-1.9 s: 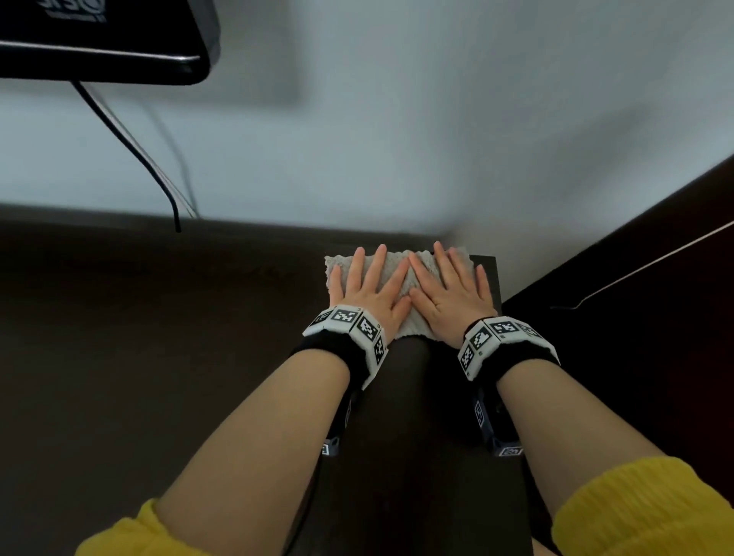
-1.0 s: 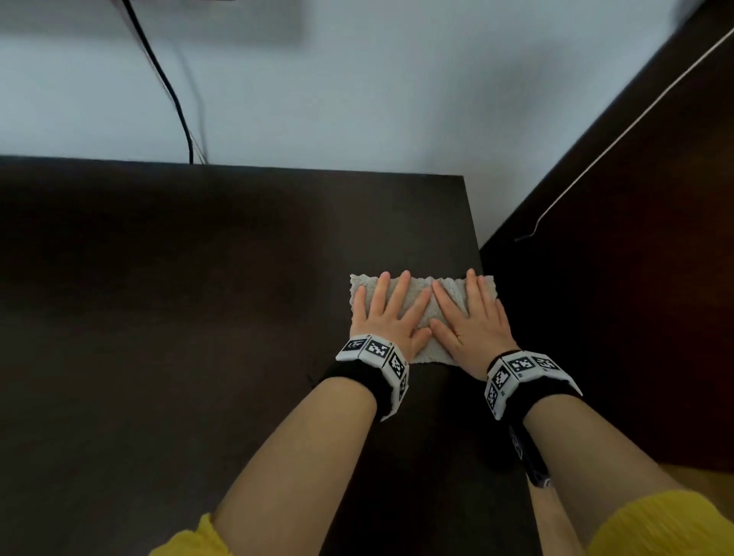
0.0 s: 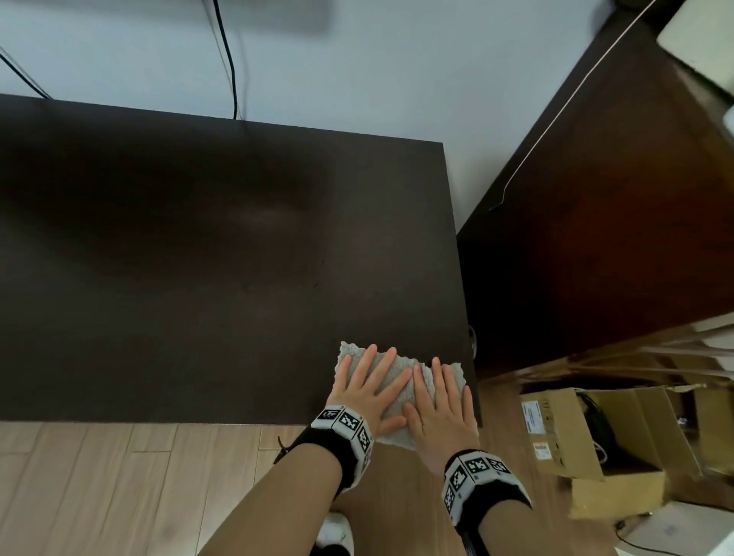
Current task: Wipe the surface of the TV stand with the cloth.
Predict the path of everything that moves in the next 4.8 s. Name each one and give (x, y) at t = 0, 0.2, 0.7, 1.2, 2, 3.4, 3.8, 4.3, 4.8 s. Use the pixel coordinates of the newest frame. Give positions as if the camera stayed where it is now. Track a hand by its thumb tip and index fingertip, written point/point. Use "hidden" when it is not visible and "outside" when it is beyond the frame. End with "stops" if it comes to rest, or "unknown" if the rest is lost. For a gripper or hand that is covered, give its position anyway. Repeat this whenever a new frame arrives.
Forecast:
gray cleaning cloth: (403, 398) (403, 396) (416, 357) (421, 350) (222, 396) outside outside outside outside
left hand: (408, 416)/(409, 365) (409, 415)/(411, 365) (435, 359)/(435, 319) (424, 350)/(421, 314) (148, 420)/(168, 355) outside outside outside outside
right hand: (413, 394)/(424, 369) (412, 393)/(424, 364) (430, 353)/(442, 320) (425, 334)/(437, 326) (172, 419)/(180, 375) outside outside outside outside

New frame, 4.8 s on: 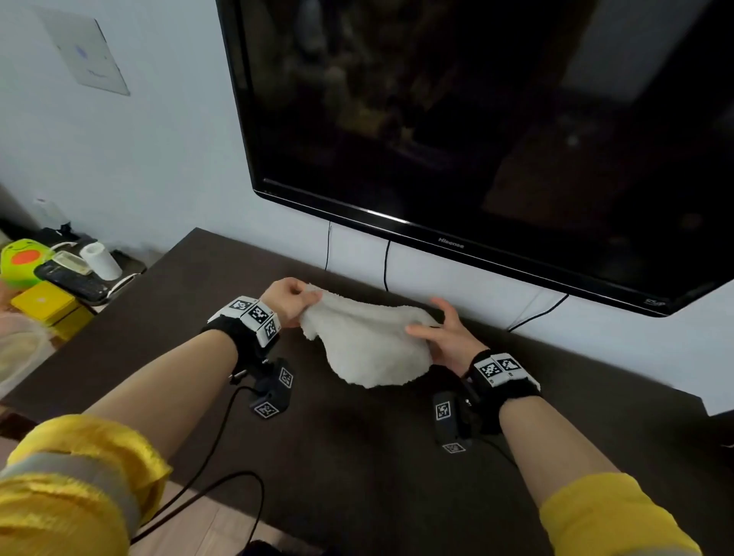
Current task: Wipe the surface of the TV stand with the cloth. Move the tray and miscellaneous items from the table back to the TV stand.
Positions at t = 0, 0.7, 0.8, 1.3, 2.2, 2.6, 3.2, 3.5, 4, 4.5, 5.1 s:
gray cleaning cloth: (369, 338) (290, 309) (277, 299) (269, 296) (252, 319) (233, 349) (228, 397) stops
left hand: (319, 291)/(312, 297) (222, 273)/(225, 258) (198, 262)/(205, 252) (185, 244)/(166, 248) (229, 281)/(225, 268) (185, 313)/(213, 305) (122, 316)/(142, 312) (68, 284)/(80, 294) (0, 263)/(8, 282) outside (7, 239)/(10, 246)
right hand: (406, 331)/(425, 300) (312, 307)/(327, 285) (286, 303)/(307, 281) (269, 292)/(270, 293) (237, 265)/(234, 282) (218, 341)/(217, 322) (198, 342)/(212, 326) (145, 324)/(158, 320) (86, 295)/(95, 296) (62, 282)/(69, 285) (73, 274)/(94, 275)

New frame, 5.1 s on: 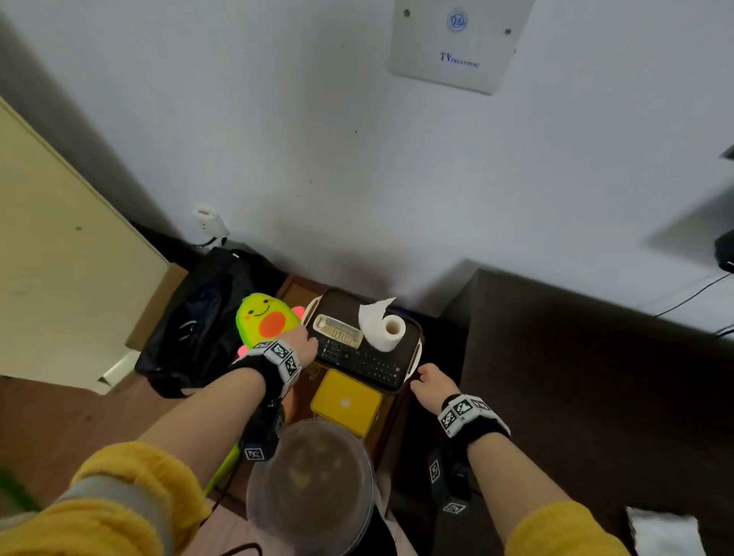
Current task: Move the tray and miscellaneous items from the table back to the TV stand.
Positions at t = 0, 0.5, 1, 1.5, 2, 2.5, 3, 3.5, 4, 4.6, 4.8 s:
brown and white tray with remotes and paper roll: (362, 343) (364, 342) (362, 345) (368, 319) (388, 298) (482, 300) (549, 312) (531, 310) (545, 301) stops
left hand: (310, 335)/(301, 338) (314, 312)/(299, 305) (312, 318)/(298, 318) (316, 293)/(307, 295) (330, 267)/(317, 269) (430, 264)/(417, 266) (518, 289)/(511, 290) (511, 292)/(507, 285) (499, 295)/(475, 282) (317, 341)/(311, 334) (240, 369)/(241, 372)
right hand: (411, 382)/(418, 372) (412, 358)/(420, 354) (407, 360)/(412, 357) (421, 338)/(425, 333) (457, 321)/(459, 316) (573, 322)/(569, 326) (648, 320)/(643, 324) (628, 319)/(626, 315) (627, 341)/(629, 347) (422, 384)/(421, 396) (346, 402)/(345, 408)

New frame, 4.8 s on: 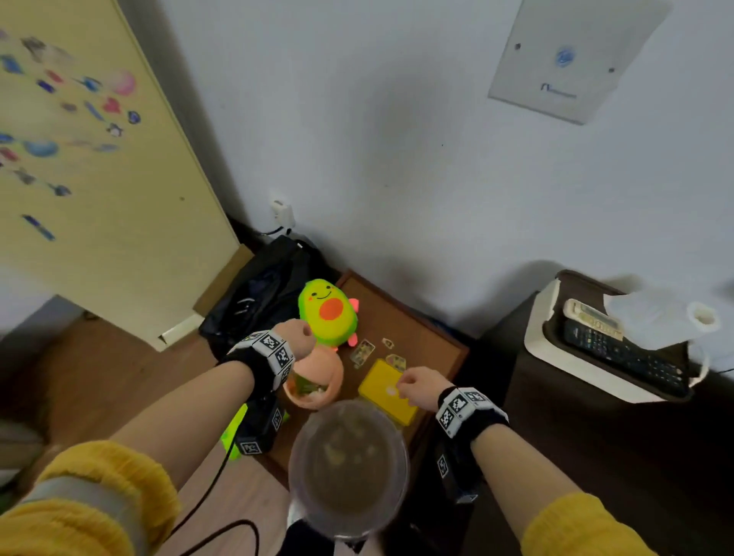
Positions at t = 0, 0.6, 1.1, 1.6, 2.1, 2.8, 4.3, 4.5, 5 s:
green tissue pack: (234, 433) (234, 433) (264, 413) (262, 411) (268, 365) (486, 345) outside (723, 394) (701, 380)
small pink lidded bin: (313, 377) (302, 368) (306, 370) (311, 370) (322, 346) (641, 375) outside outside outside
left hand: (314, 335)/(312, 340) (268, 395)/(258, 385) (265, 437)/(250, 385) (262, 436)/(261, 377) (263, 390)/(270, 329) (488, 394)/(499, 302) outside outside (713, 393)/outside
right hand: (402, 385)/(399, 392) (299, 387)/(323, 345) (296, 386)/(308, 341) (310, 403)/(305, 350) (316, 383)/(322, 324) (615, 435)/(652, 335) outside outside outside

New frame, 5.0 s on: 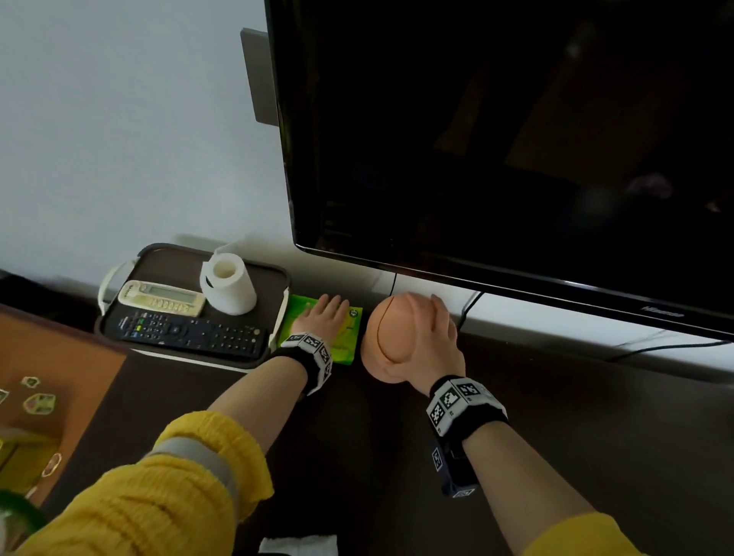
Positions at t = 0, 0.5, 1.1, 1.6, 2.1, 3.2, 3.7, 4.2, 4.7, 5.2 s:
avocado plush toy: outside outside outside outside outside outside outside outside outside (217, 429)
yellow tin box: (23, 461) (23, 461) (23, 461) (23, 461) (23, 461) outside outside outside (61, 481) (304, 524)
left hand: (319, 340)/(346, 296) (299, 367)/(320, 322) outside outside outside outside outside outside outside (111, 528)/(155, 390)
right hand: (380, 362)/(410, 296) (365, 365)/(394, 294) outside outside outside outside outside outside outside/(0, 426) outside/(306, 489)

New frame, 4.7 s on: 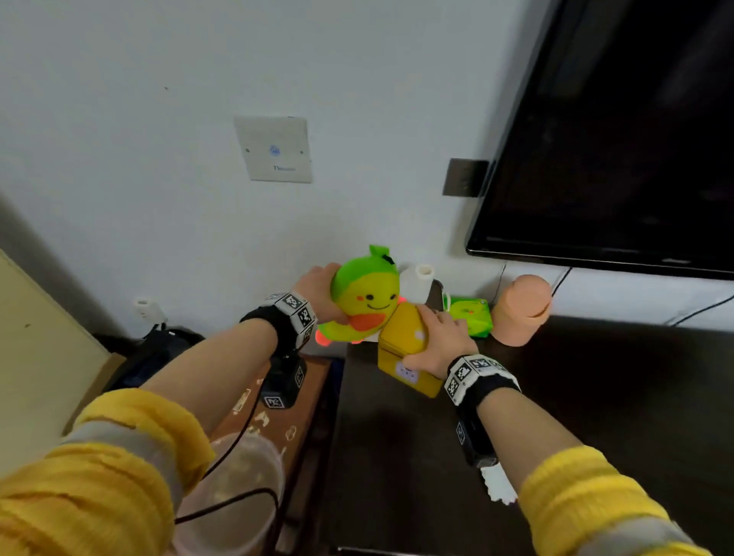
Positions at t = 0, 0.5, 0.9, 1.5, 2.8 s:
avocado plush toy: (366, 296) (477, 326) (580, 346) (615, 318) (575, 299)
yellow tin box: (411, 349) (531, 372) (647, 366) (670, 338) (614, 317)
left hand: (346, 321)/(338, 270) (459, 345)/(449, 299) (569, 364)/(548, 316) (608, 339)/(584, 295) (559, 306)/(549, 284)
right hand: (404, 359)/(416, 301) (521, 378)/(534, 326) (642, 376)/(640, 325) (681, 356)/(671, 310) (614, 331)/(608, 292)

